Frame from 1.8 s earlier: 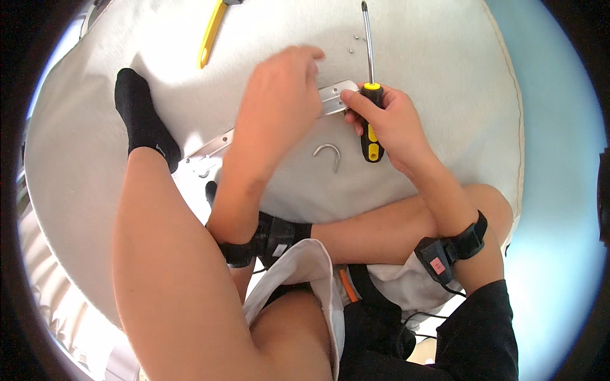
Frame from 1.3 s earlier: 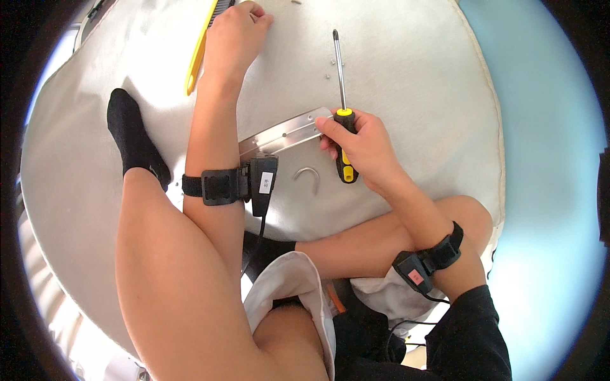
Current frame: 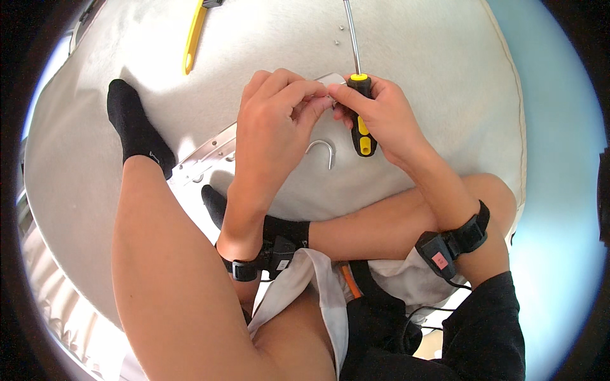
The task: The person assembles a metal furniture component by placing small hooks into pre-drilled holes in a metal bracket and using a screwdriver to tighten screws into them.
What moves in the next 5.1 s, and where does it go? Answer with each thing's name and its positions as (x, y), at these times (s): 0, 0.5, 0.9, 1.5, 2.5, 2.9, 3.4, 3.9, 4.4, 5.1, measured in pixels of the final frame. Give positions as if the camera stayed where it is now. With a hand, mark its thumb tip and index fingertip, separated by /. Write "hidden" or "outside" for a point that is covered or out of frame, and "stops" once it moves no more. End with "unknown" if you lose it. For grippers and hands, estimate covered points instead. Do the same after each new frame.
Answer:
black and yellow screwdriver: (359, 82) (360, 81) (360, 81) (360, 82) (369, 85) (372, 89) (365, 80) (368, 80) (367, 80) (362, 78)
long metal bracket with holes: (229, 139) (225, 140) (226, 139) (225, 137) (228, 138) (231, 139) (226, 129) stops
small screw: (332, 102) (321, 89) hidden hidden hidden hidden hidden hidden hidden hidden
left hand: (324, 102)/(321, 93) (317, 95)/(313, 87) (314, 93)/(306, 88) (311, 92)/(306, 87) (317, 98)/(312, 90) (322, 103)/(319, 96) (314, 101)/(315, 92) (315, 106)/(315, 96) (319, 102)/(317, 95) (317, 101)/(313, 93)
right hand: (329, 87)/(333, 95) (329, 86)/(333, 93) (329, 87)/(333, 93) (328, 87)/(331, 94) (333, 93)/(338, 93) (339, 102)/(342, 100) (333, 90)/(338, 102) stops

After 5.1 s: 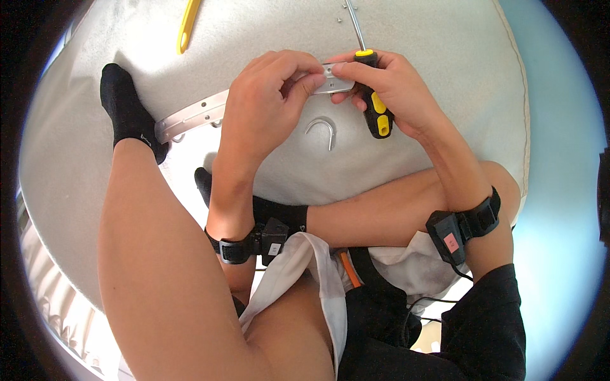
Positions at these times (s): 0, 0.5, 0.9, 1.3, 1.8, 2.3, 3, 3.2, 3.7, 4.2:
long metal bracket with holes: (220, 105) (220, 104) (219, 104) (221, 103) (220, 102) (216, 105) (214, 106) (214, 106) (214, 107) (208, 113)
left hand: (317, 79)/(314, 71) (319, 78)/(315, 69) (319, 78)/(316, 68) (317, 78)/(316, 69) (317, 77)/(315, 68) (315, 76)/(314, 66) (315, 75)/(313, 67) (316, 75)/(315, 65) (318, 76)/(317, 66) (317, 61)/(316, 50)

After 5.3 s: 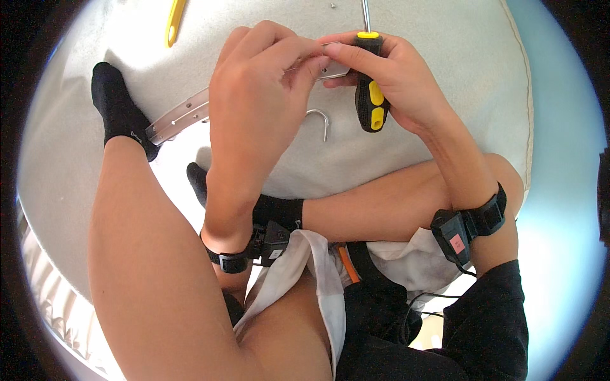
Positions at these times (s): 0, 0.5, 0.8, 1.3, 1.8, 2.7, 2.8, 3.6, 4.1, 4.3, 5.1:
left hand: (317, 60)/(315, 51) (319, 58)/(316, 47) (321, 59)/(319, 47) (320, 61)/(317, 49) (319, 61)/(317, 50) (294, 47)/(301, 29) (303, 52)/(311, 36) (314, 62)/(310, 54) (316, 59)/(308, 50) (318, 58)/(310, 49) (319, 56)/(316, 45)

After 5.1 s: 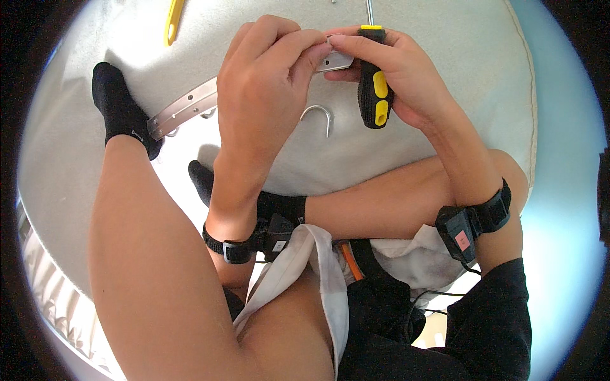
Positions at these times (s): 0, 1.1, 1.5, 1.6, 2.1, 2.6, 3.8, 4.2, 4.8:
black and yellow screwdriver: (372, 35) (371, 34) (371, 33) (373, 33) (405, 32) (358, 88) (368, 34) outside outside
long metal bracket with holes: (210, 94) (208, 94) (210, 90) (211, 91) (276, 46) (276, 46) (276, 46) (276, 46) (314, 51)
left hand: (322, 51)/(318, 40) (315, 44)/(310, 37) (306, 40)/(299, 35) (305, 40)/(299, 34) (276, 21)/(273, 15) (226, 17)/(240, 4) outside (314, 29)/(296, 14) (309, 68)/(295, 55)
right hand: (337, 34)/(318, 37) (338, 38)/(323, 39) (335, 31)/(320, 35) (337, 31)/(323, 38) (376, 35)/(371, 49) (330, 109)/(347, 116) (395, 61)/(377, 41) (442, 16)/(404, 5) (444, 13)/(410, 2)

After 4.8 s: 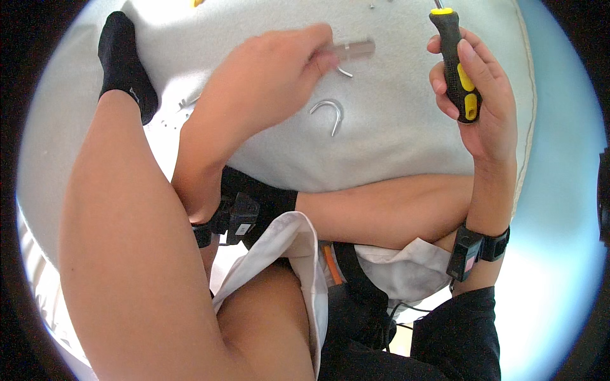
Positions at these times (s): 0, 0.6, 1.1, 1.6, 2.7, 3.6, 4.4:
black and yellow screwdriver: (445, 26) (415, 53) (415, 50) (417, 51) (390, 39) (395, 37) (399, 42)
long metal bracket with holes: (338, 51) outside outside outside (278, 2) outside outside
curved metal hook: (343, 72) (343, 72) (343, 72) (343, 72) (343, 72) outside outside
left hand: (326, 67)/(315, 51) outside outside outside outside outside outside
right hand: (469, 45)/(438, 27) (418, 89)/(438, 60) (415, 89)/(434, 59) (416, 89)/(435, 60) (390, 56)/(402, 47) (394, 56)/(406, 46) (399, 61)/(409, 51)

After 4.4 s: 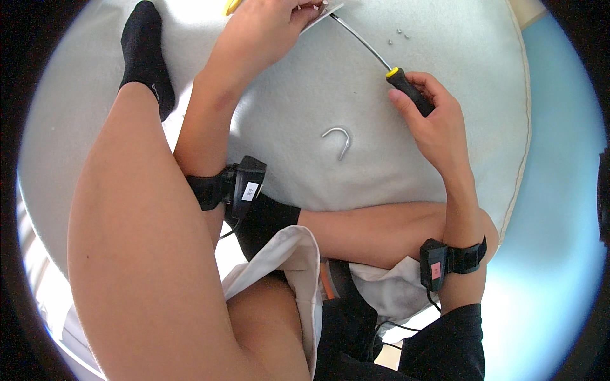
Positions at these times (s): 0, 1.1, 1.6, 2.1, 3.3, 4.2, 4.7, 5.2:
long metal bracket with holes: (309, 26) (308, 23) (304, 23) (299, 21) (281, 37) (284, 31) (275, 39) (276, 41)
left hand: (313, 8)/(311, 5) (315, 3)/(312, 2) (314, 4)/(313, 1) (308, 1)/outside (313, 1)/outside outside/(306, 2) outside/(309, 3) outside
right hand: (392, 92)/(403, 84) (391, 89)/(403, 79) (391, 88)/(403, 78) (398, 88)/(410, 73) (400, 96)/(413, 77) unknown

